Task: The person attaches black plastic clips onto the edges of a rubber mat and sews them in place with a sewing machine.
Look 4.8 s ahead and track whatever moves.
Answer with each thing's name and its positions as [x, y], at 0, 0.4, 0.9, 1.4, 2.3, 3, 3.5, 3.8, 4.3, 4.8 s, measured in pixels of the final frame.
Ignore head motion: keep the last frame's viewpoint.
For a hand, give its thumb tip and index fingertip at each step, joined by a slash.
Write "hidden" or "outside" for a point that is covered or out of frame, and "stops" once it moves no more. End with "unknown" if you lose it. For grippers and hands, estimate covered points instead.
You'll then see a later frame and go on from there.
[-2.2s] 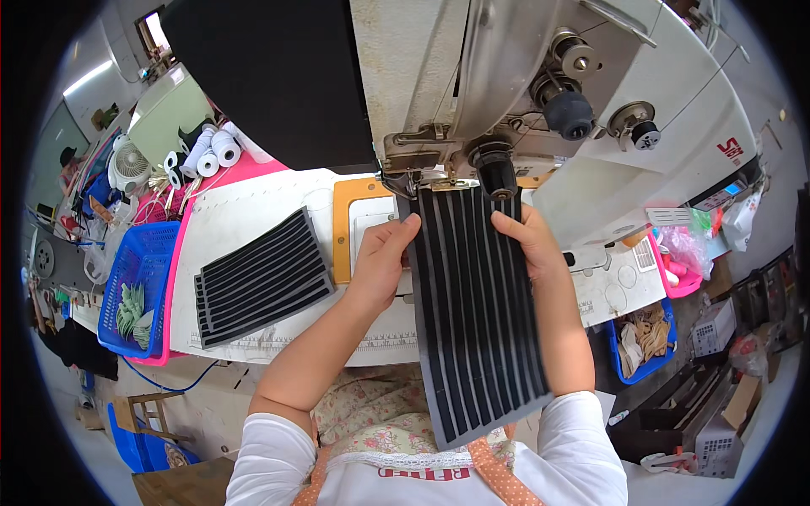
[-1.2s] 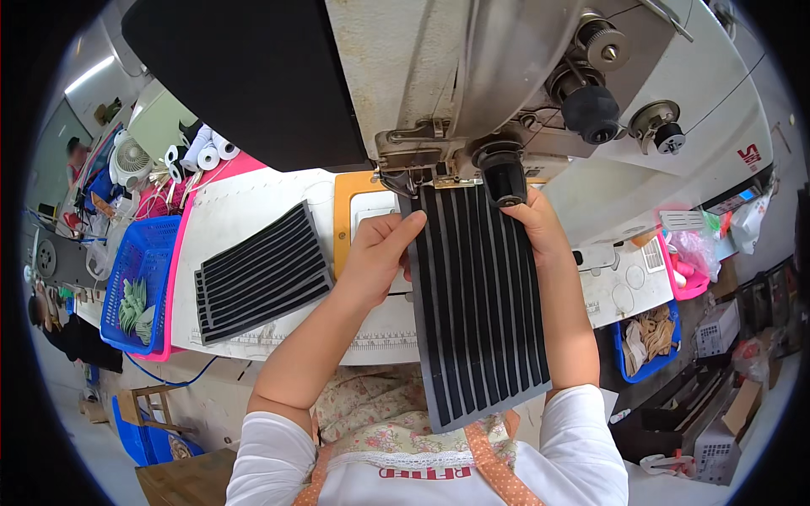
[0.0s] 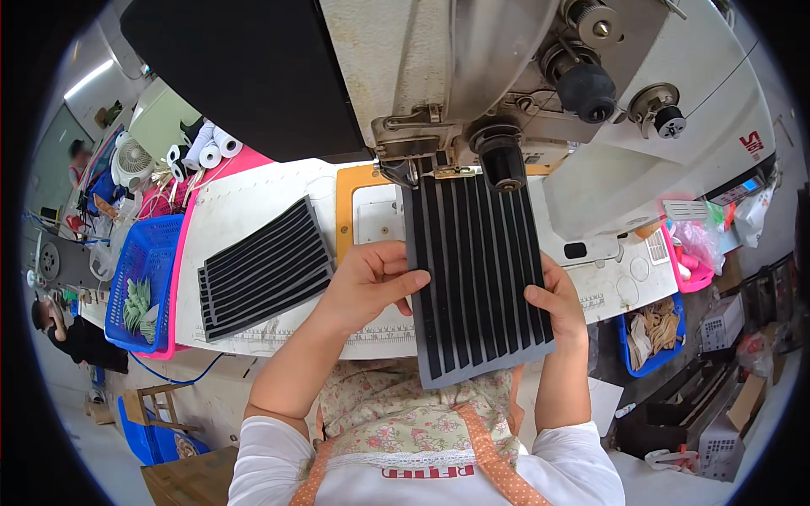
black and gray striped mat: [476, 259] [478, 251] [475, 235] [474, 222] [466, 206] [458, 190] [457, 187] [458, 183] [394, 176] [322, 172]
left hand: [423, 280]/[432, 266] [423, 282]/[433, 265] [424, 279]/[433, 264] [423, 281]/[432, 264] [422, 247]/[428, 241] [413, 207]/[413, 224] [385, 186]/[397, 188] [386, 160]/[396, 151] [396, 162]/[398, 156] [377, 172]/[368, 166]
right hand: [523, 297]/[516, 255] [527, 295]/[522, 249] [525, 274]/[522, 233] [524, 247]/[518, 210] [513, 195]/[506, 171] [504, 169]/[502, 158] [506, 168]/[505, 157] [504, 165]/[502, 152] [538, 168]/[538, 156] [429, 340]/[424, 319]

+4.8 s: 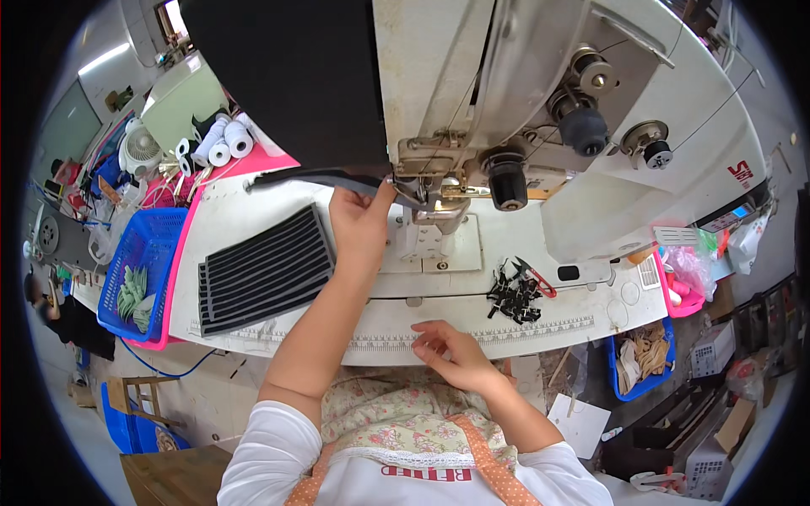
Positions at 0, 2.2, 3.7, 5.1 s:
black and gray striped mat: [335, 178] [323, 185] [397, 289] [404, 293]
left hand: [388, 184]/[379, 177] [401, 193]/[382, 177] [406, 209]/[409, 190] unknown
right hand: [424, 349]/[421, 329] [426, 343]/[423, 331] [767, 185]/[757, 180] [439, 319]/[437, 320]

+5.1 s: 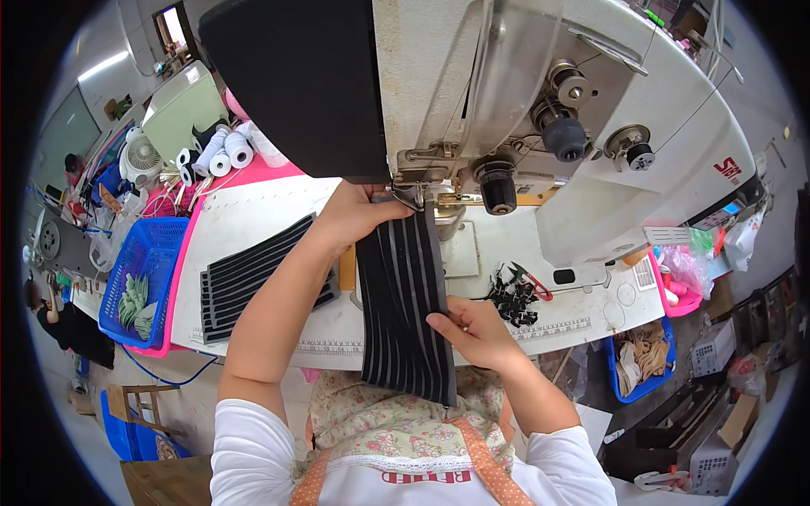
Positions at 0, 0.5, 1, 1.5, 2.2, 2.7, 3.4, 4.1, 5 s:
black and gray striped mat: [402, 297] [403, 297] [404, 299] [395, 298] [371, 304] [385, 307] [383, 319] [374, 314] [376, 308]
red thread snips: [534, 282] [534, 282] [534, 282] [534, 282] [534, 282] [534, 282] [536, 272] [547, 284] [424, 413]
right hand: [437, 322]/[435, 323] [434, 321]/[451, 332] [435, 318]/[452, 328] [429, 330]/[430, 336] [404, 407]/[398, 392] [420, 398]/[418, 388] [536, 276]/[540, 273] [543, 295]/[541, 293] [420, 420]/[432, 411]

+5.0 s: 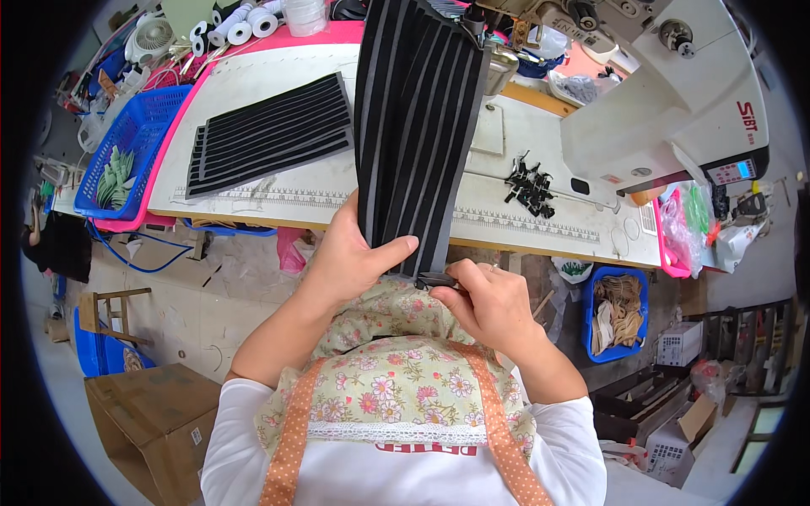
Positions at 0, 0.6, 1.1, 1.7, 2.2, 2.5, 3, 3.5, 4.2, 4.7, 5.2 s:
black and gray striped mat: [414, 132] [414, 132] [403, 127] [406, 122] [415, 118] [415, 116] [416, 103] [424, 85] [438, 58] [444, 64] [429, 61]
red thread snips: [443, 281] [457, 242] [463, 289] [477, 277] [502, 261] [501, 260] [496, 240] [498, 205] [497, 127] [504, 124] [502, 132]
right hand: [438, 288]/[456, 277] [466, 249]/[465, 246] [424, 290]/[458, 298] [441, 280]/[473, 280] [459, 263]/[492, 263] [460, 261]/[493, 262] [456, 237]/[483, 241] [456, 201]/[486, 213] [465, 124]/[483, 143] [474, 126]/[480, 133] [470, 130]/[479, 140]

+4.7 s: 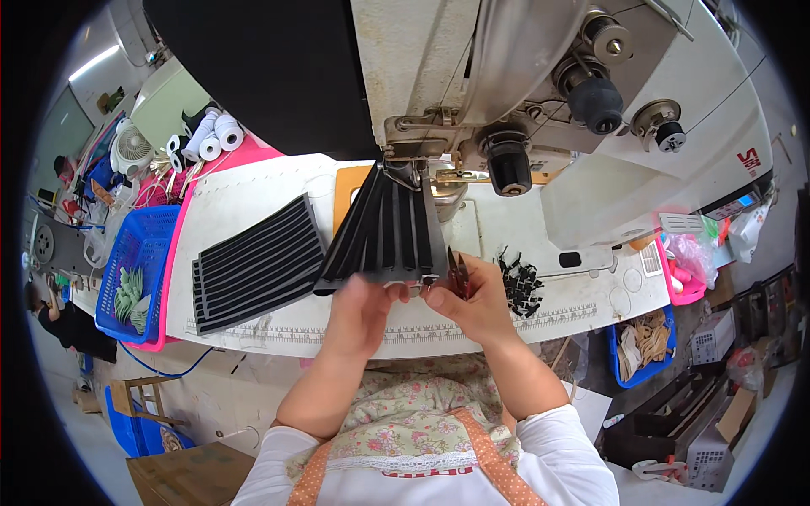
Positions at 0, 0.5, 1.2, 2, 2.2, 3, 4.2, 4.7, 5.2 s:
black and gray striped mat: [386, 221] [372, 219] [367, 199] [359, 189] [358, 188] [352, 180] [346, 177] [350, 189] [332, 270]
red thread snips: [458, 273] [460, 277] [458, 232] [436, 251] [439, 254] [440, 236] [491, 233] [543, 198] [505, 237]
left hand: [377, 278]/[391, 244] [404, 279]/[390, 243] [397, 236]/[393, 229] [401, 207]/[398, 206] [403, 207]/[395, 204] [400, 194]/[396, 186] [399, 192]/[398, 184] [338, 193]/[349, 187] [410, 322]/[396, 288]
right hand: [425, 290]/[435, 289] [425, 287]/[436, 293] [421, 240]/[433, 254] [434, 229]/[428, 214] [435, 230]/[425, 215] [436, 222]/[424, 205] [456, 219]/[462, 212] [497, 196]/[497, 183] [476, 236]/[464, 230]

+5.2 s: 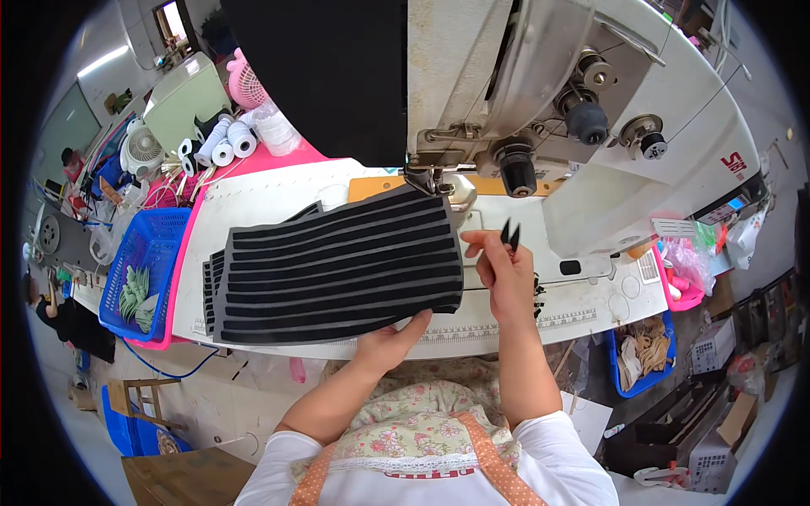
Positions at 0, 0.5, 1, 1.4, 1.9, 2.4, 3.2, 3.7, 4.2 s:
black and gray striped mat: [344, 272] [383, 239] [411, 259] [409, 256] [379, 242] [379, 242] [379, 242] [379, 242] [402, 262]
red thread snips: [510, 242] [486, 225] [529, 228] [519, 251] [543, 277] [517, 268] [514, 262] [505, 254] [498, 200]
small black clip with ring: hidden hidden hidden [507, 262] [496, 263] [472, 278] [459, 276] [453, 264] [443, 205]
left hand: [419, 322]/[407, 289] [426, 281]/[429, 266] [423, 208]/[411, 204] [402, 213]/[397, 206] [484, 286]/[486, 256] [462, 286]/[466, 269] [445, 287]/[451, 269] [441, 278]/[439, 258] [426, 219]/[420, 205]
right hand: [483, 241]/[472, 236] [454, 225]/[450, 226] [501, 228]/[490, 230] [519, 257]/[519, 248] [507, 272]/[510, 263] [476, 291]/[479, 277] [471, 286]/[472, 273] [466, 271]/[469, 262] [462, 205]/[467, 211]

